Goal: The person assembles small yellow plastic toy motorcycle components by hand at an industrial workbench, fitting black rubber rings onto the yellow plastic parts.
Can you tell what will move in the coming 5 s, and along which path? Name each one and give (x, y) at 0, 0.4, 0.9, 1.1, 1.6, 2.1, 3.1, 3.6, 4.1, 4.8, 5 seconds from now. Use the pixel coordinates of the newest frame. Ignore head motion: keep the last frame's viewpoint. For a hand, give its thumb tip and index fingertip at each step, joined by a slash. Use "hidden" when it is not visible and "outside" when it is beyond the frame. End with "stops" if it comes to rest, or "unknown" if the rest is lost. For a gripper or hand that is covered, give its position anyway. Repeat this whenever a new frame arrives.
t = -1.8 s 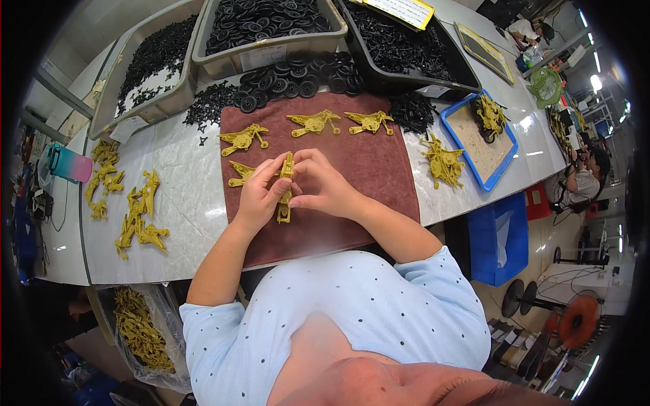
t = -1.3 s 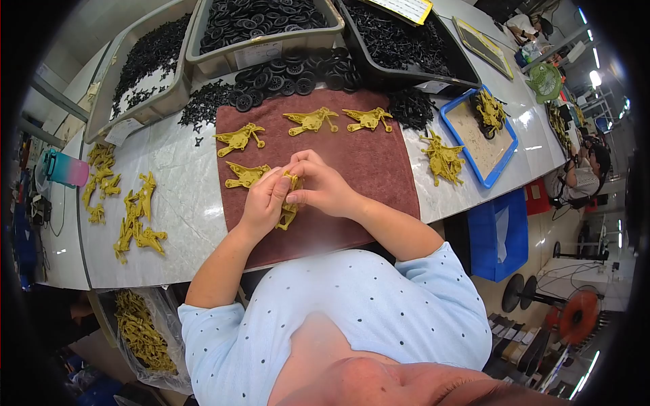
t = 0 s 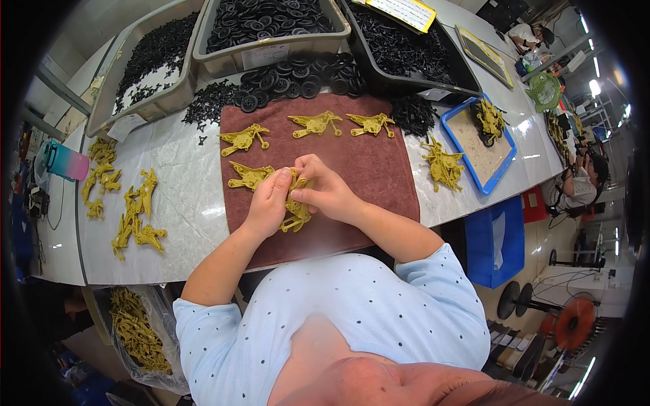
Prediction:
yellow toy motorcycle body half: (286, 193) (266, 181) (276, 181) (277, 182) (273, 181) (269, 182) (266, 170) (278, 184) (279, 177) stops
yellow toy motorcycle body half: (299, 208) (283, 205) (302, 184) (301, 184) (303, 174) (306, 167) (298, 192) (295, 196) (300, 191) stops
left hand: (284, 171)/(305, 176) (249, 153)/(274, 158) (285, 176)/(287, 156) (286, 179)/(288, 158) (282, 173)/(284, 156) (261, 159)/(274, 149) (266, 168)/(269, 146) (286, 187)/(284, 170) (277, 185)/(277, 159) (270, 190)/(276, 154) (268, 189)/(278, 159)
right hand: (294, 196)/(304, 184) (301, 203)/(307, 195) (312, 171)/(312, 162) (313, 167)/(305, 155) (323, 154)/(316, 147) (327, 150)/(323, 143) (304, 176)/(300, 168) (302, 207)/(296, 194) (307, 183)/(303, 170) (308, 177)/(307, 166) (308, 178)/(307, 165)

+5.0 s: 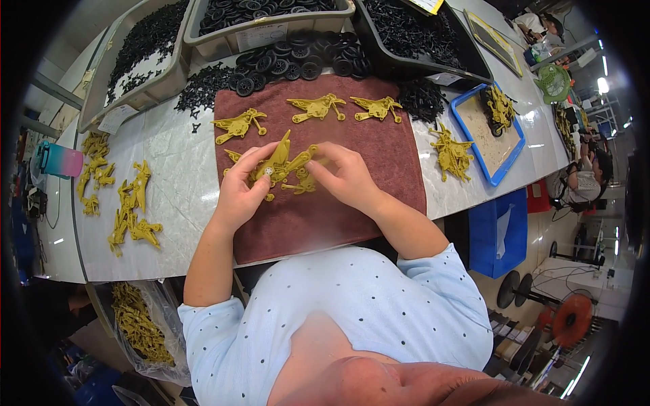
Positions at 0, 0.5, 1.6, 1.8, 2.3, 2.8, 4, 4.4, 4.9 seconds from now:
yellow toy motorcycle body half: (275, 165) (280, 168) (263, 163) (263, 167) (273, 159) (298, 162) (321, 155) (313, 155) (313, 155)
yellow toy motorcycle body half: (304, 178) (305, 180) (314, 172) (314, 173) (320, 170) (330, 165) (452, 142) (449, 144) (448, 146)
left hand: (266, 179)/(276, 147) (267, 167)/(278, 149) (259, 166)/(267, 162) (256, 165)/(261, 158) (265, 150)/(263, 134) (301, 143)/(307, 124) (303, 169)/(311, 144) (302, 170)/(304, 144) (153, 199)/(132, 190)
right hand: (310, 167)/(308, 153) (311, 167)/(310, 153) (323, 151)/(315, 147) (322, 153)/(315, 149) (331, 150)/(324, 144) (348, 143)/(343, 137) (446, 146)/(449, 132) (440, 153)/(443, 144) (450, 154)/(453, 147)

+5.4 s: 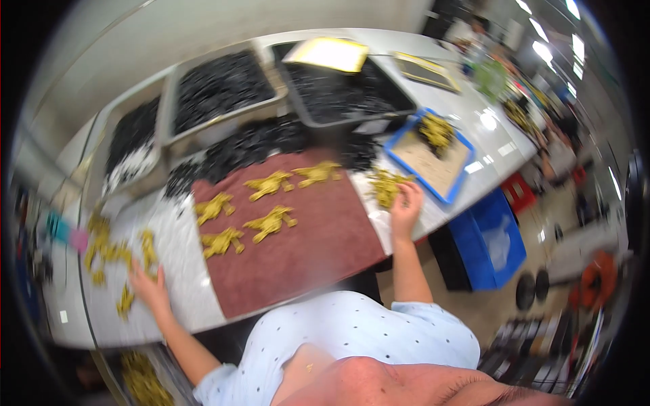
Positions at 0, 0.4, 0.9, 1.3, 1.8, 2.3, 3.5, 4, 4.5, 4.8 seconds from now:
yellow toy motorcycle body half: (148, 279) (148, 273) (250, 271) (296, 262) (310, 248) (336, 232) (382, 217) (358, 196) (338, 201) (331, 204)
yellow toy motorcycle body half: (146, 284) (146, 278) (245, 276) (290, 267) (304, 251) (286, 259) (333, 227) (322, 238) (324, 255) (329, 259)
left hand: (159, 269)/(134, 258) (162, 267)/(126, 265) (275, 272)/(224, 245) (306, 274)/(292, 234) (293, 259)/(310, 242) (250, 247)/(283, 238) (328, 216)/(319, 222) (313, 236)/(312, 232) (318, 257)/(321, 250) (322, 261)/(323, 253)
right hand: (400, 195)/(400, 187) (418, 194)/(417, 186) (328, 248)/(312, 223) (306, 267)/(293, 242) (303, 268)/(302, 259) (363, 222)/(351, 224) (410, 212)/(400, 213) (376, 210)/(371, 204) (326, 230)/(328, 203) (325, 224)/(327, 200)

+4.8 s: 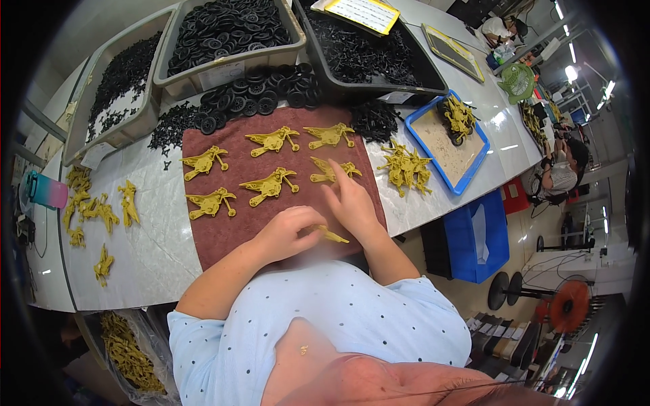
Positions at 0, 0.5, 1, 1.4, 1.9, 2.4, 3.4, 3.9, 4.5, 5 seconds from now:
yellow toy motorcycle body half: (328, 234) (326, 230) (325, 229) (324, 227) (309, 195) (309, 194) (391, 179) (404, 168) hidden hidden
right hand: (326, 192)/(331, 166) (336, 190)/(335, 179) (338, 189)/(339, 176) (334, 190)/(334, 182) (334, 190)/(333, 183) (335, 189)/(333, 183) (386, 187)/(390, 175) (416, 169)/(414, 158) (422, 170)/(423, 162) (410, 151)/(409, 142)

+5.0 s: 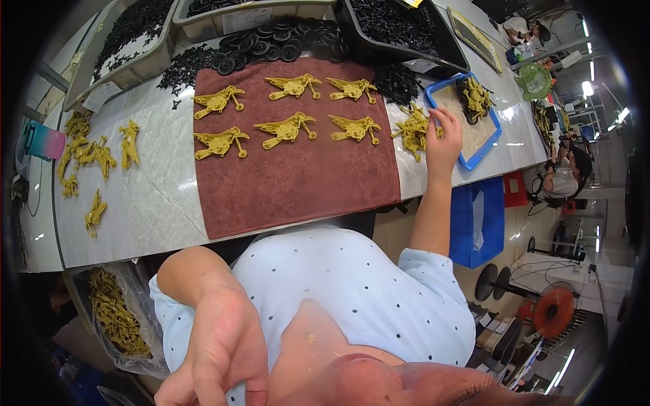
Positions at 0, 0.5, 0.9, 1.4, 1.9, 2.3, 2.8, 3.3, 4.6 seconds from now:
small black plastic handlebar: hidden hidden hidden (397, 83) (364, 88) (370, 87) (368, 85) (365, 87) (363, 84)
left hand: outside (308, 300)/(304, 298) (353, 138)/(356, 124) (367, 126)/(360, 102) (365, 132)/(356, 106) (371, 123)/(362, 101) (369, 128)/(360, 104) (369, 128)/(360, 105) (373, 173)/(363, 142)
right hand: (432, 119)/(432, 110) (387, 97)/(396, 80) (393, 88)/(396, 84) (404, 79)/(399, 77) (368, 92)/(365, 90) (375, 87)/(374, 82) (372, 83)/(370, 81) (369, 85)/(370, 86) (390, 98)/(391, 94)

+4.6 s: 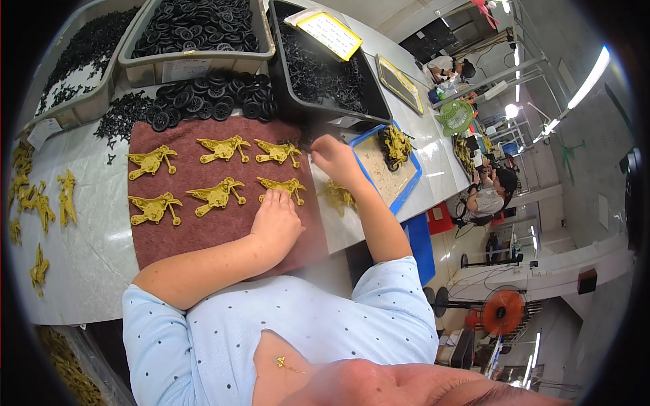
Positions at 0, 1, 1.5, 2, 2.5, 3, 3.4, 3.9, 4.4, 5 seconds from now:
small black plastic handlebar: (309, 151) (292, 173) (289, 177) (291, 177) (291, 177) (291, 177) hidden hidden hidden hidden
left hand: (299, 230)/(288, 200) (285, 217)/(285, 196) (283, 218)/(284, 196) unknown
right hand: (313, 155)/(315, 150) (295, 178)/(296, 174) (294, 180)/(295, 176) (315, 166)/(310, 160) (315, 147)/(322, 144) (307, 145)/(308, 141) (245, 163)/(242, 161) (244, 158)/(244, 162) (237, 166)/(232, 162) (240, 169)/(235, 164)

